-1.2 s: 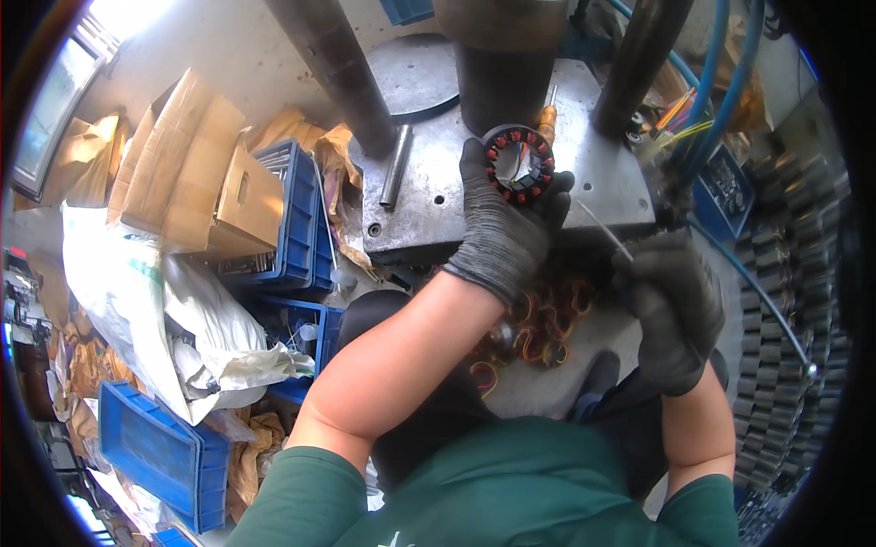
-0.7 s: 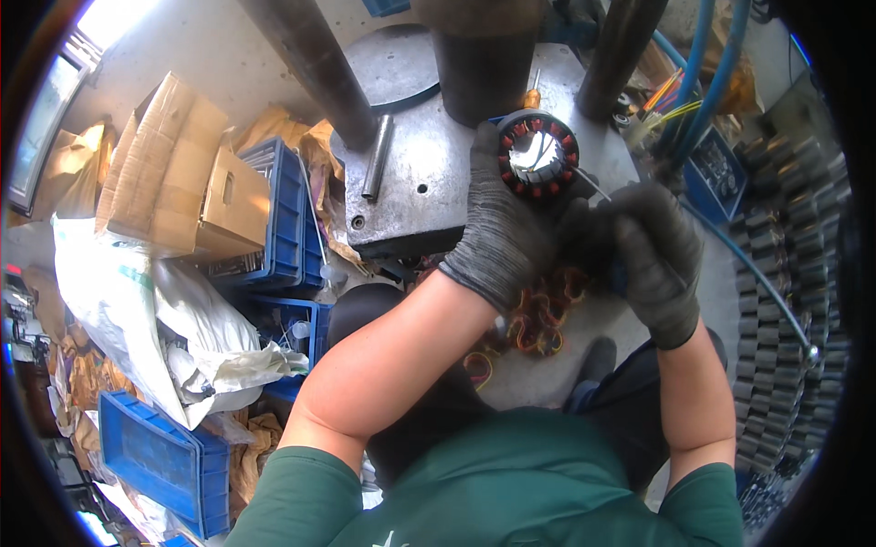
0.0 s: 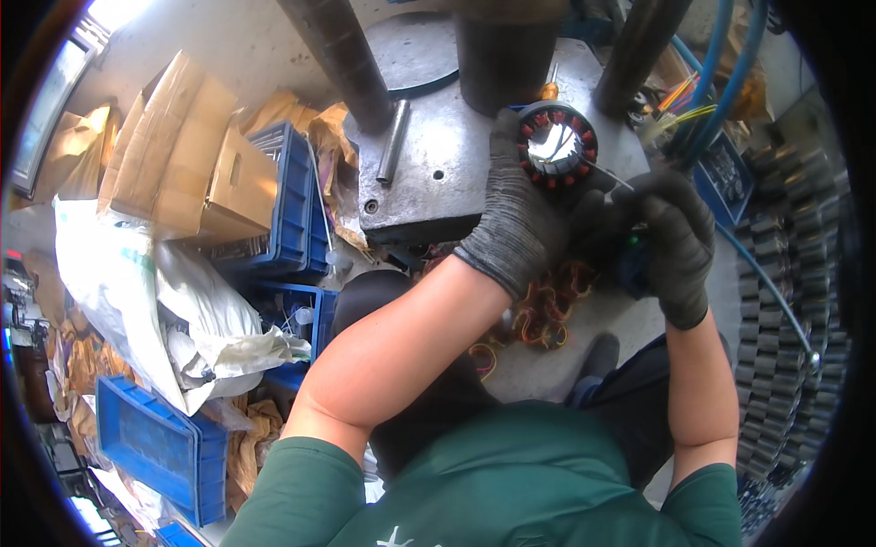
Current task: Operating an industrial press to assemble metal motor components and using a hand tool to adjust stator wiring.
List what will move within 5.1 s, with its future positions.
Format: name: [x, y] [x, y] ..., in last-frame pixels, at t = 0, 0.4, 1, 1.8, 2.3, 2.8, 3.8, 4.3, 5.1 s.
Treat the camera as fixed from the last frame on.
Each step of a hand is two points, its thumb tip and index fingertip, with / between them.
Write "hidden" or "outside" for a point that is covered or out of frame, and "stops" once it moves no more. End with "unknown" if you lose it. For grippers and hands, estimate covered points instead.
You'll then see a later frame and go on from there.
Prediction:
round motor stator with copper windings and colored wires: [556, 145] [559, 143] [569, 148] [574, 150] [572, 148] [568, 144] [495, 98] [501, 99] [624, 201]
thin metal pick tool: [616, 179] [606, 182] [607, 191] [616, 190] [619, 188] [619, 188] [586, 151] hidden hidden
left hand: [495, 109]/[561, 133] [507, 109]/[572, 131] [515, 118]/[582, 139] [519, 113]/[577, 135] [516, 114]/[586, 134] [505, 107]/[575, 125] [420, 86]/[523, 88] [435, 84]/[536, 91] [623, 255]/[625, 141]
right hand: [648, 201]/[634, 192] [631, 208]/[619, 204] [619, 216]/[614, 204] [628, 214]/[622, 207] [642, 220]/[632, 202] [644, 223]/[632, 203] [595, 185]/[588, 168] [572, 192]/[578, 164] [666, 163]/[608, 151]

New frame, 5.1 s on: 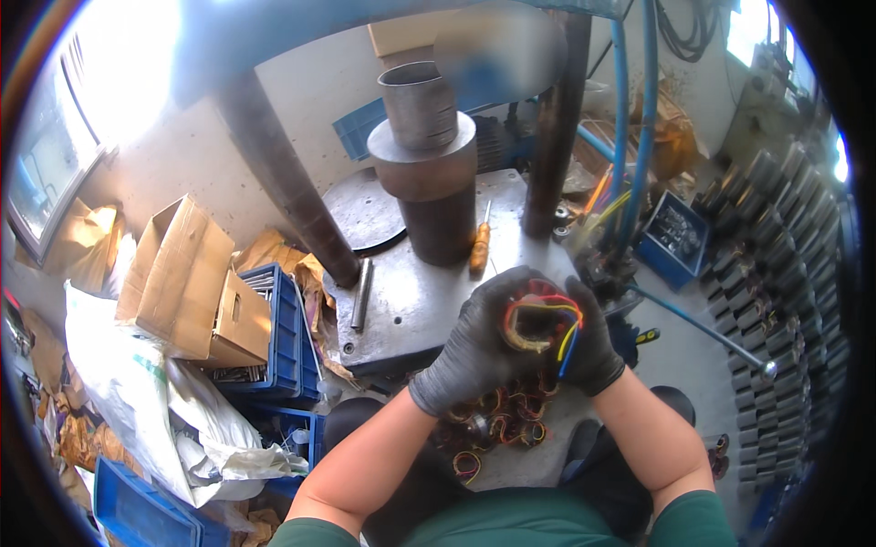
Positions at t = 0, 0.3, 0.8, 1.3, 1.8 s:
left hand: [546, 359]/[530, 272] [532, 341]/[548, 307] [531, 324]/[519, 291] [525, 322]/[511, 287] [558, 356]/[519, 272]
right hand: [573, 274]/[526, 279] [566, 307]/[535, 283] [547, 332]/[533, 289] [525, 339]/[523, 295] [574, 299]/[538, 284]

